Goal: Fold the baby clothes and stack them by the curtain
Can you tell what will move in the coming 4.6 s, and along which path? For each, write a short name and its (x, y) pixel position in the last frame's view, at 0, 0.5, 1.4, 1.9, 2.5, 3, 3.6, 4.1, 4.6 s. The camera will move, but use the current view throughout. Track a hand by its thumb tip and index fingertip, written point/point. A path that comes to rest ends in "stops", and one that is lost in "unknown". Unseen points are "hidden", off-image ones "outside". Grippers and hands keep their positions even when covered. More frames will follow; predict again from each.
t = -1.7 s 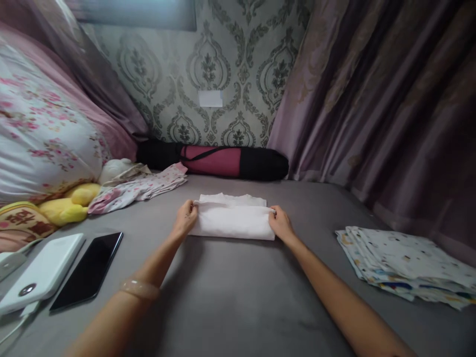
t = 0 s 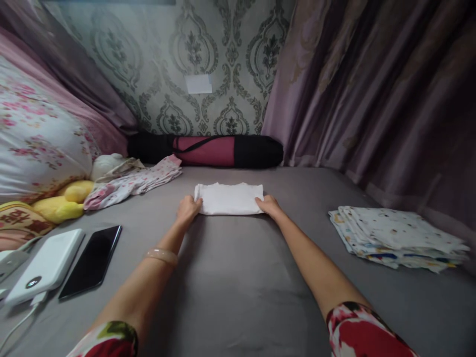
white baby shirt: (229, 199) (235, 227) (236, 234) (235, 234) stops
left hand: (200, 200)/(196, 205) (197, 227)/(190, 238) (194, 219)/(193, 221) (213, 223)/(212, 218) (232, 230)/(228, 216) (230, 230)/(224, 216) (222, 228)/(212, 216) (216, 225)/(204, 215) (210, 223)/(201, 214)

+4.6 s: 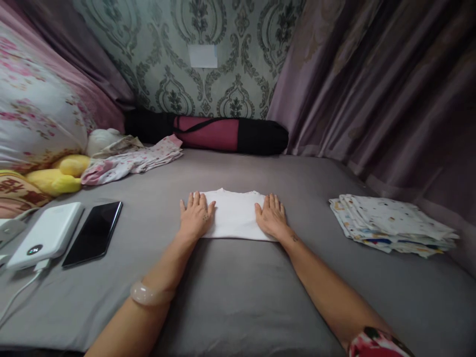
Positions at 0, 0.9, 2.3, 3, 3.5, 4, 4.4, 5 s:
white baby shirt: (235, 214) (235, 214) (235, 214) (235, 214) (235, 214) (236, 215) (237, 215) (247, 205)
left hand: (213, 203)/(204, 195) (202, 204)/(206, 197) (182, 198)/(187, 189) (216, 205)/(217, 197) (219, 204)/(218, 197) (211, 199)/(213, 193) (211, 200)/(211, 197) (216, 182)/(205, 183)
right hand: (258, 205)/(268, 197) (238, 212)/(239, 199) (186, 217)/(188, 198) (224, 205)/(226, 193) (250, 197)/(249, 195) (265, 196)/(261, 196) (265, 197)/(262, 198) (278, 185)/(275, 184)

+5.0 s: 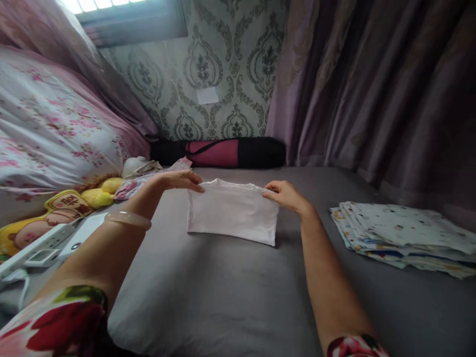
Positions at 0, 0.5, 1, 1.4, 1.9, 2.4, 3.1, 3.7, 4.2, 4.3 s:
left hand: (204, 191)/(197, 192) (197, 197)/(205, 199) (194, 221)/(203, 224) (218, 221)/(219, 212) (210, 223)/(211, 213) (201, 221)/(201, 210) (193, 217)/(192, 209) (186, 213)/(189, 208) (194, 214)/(198, 208) (201, 217)/(203, 209)
right hand: (263, 193)/(262, 193) (272, 206)/(260, 205) (266, 229)/(261, 228) (250, 205)/(255, 197) (244, 207)/(251, 199) (223, 210)/(230, 201) (205, 209)/(213, 200) (191, 208)/(200, 198) (207, 202)/(212, 193) (220, 208)/(226, 199)

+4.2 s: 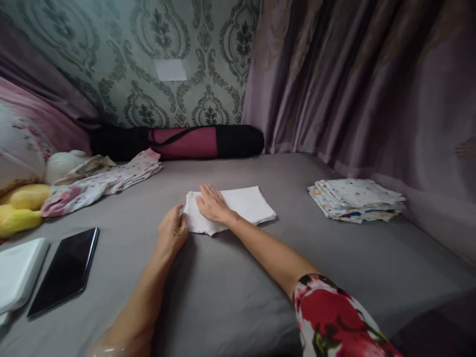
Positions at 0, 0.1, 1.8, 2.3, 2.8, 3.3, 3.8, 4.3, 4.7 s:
white baby shirt: (228, 209) (228, 209) (227, 212) (235, 209) (339, 179) (366, 180) (356, 189) (359, 190) (354, 187)
left hand: (184, 215)/(186, 207) (194, 216)/(193, 207) unknown
right hand: (197, 198)/(200, 188) (214, 202)/(216, 192) (259, 204)/(259, 199) (269, 202)/(265, 184) (376, 179)/(357, 168) (401, 179)/(386, 170) (389, 191)/(379, 185) (404, 186)/(404, 186) (366, 180)/(367, 181)

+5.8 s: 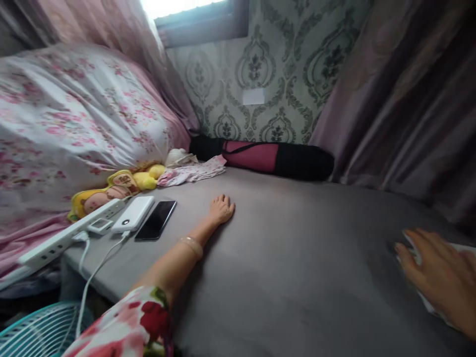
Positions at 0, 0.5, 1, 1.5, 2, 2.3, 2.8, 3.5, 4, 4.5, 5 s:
pink heart-print baby shirt: (193, 172) (193, 172) (193, 172) (193, 172) (198, 170) (202, 168) (217, 173) (258, 197) (268, 200) (305, 213) (309, 200)
left hand: (235, 203)/(231, 201) (226, 196)/(226, 195) (193, 185)/(196, 181) unknown
right hand: (396, 250)/(397, 222) (242, 237)/(244, 224) (233, 236)/(235, 224) (233, 237)/(235, 224) (233, 236)/(236, 223) (234, 235)/(236, 223) (235, 236)/(236, 224) (274, 210)/(272, 200) (293, 195)/(289, 192) (348, 182)/(347, 176) (368, 175)/(369, 171)

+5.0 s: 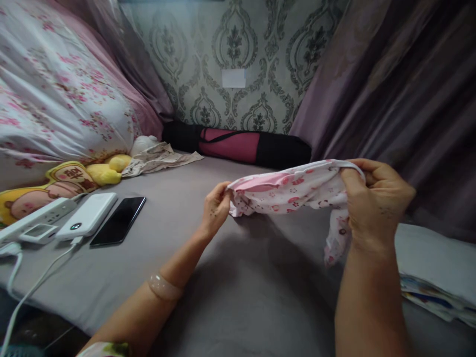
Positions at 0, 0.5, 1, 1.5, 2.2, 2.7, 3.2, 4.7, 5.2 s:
pink heart-print baby shirt: (286, 192) (260, 236) (252, 244) (250, 246) (250, 241) (250, 231) (260, 183) (269, 138) (260, 157)
left hand: (231, 190)/(237, 186) (216, 184)/(210, 194) (223, 213)/(218, 215) (223, 205)/(225, 207) (233, 214)/(232, 218) (226, 187)/(217, 197) (218, 133)/(211, 141) (221, 91)/(218, 97) (219, 103)/(220, 106)
right hand: (343, 166)/(344, 162) (305, 213)/(306, 216) (283, 223)/(276, 221) (264, 230)/(263, 228) (268, 218)/(268, 219) (284, 209)/(285, 213) (329, 143)/(318, 153) (329, 104)/(324, 114) (327, 107)/(327, 117)

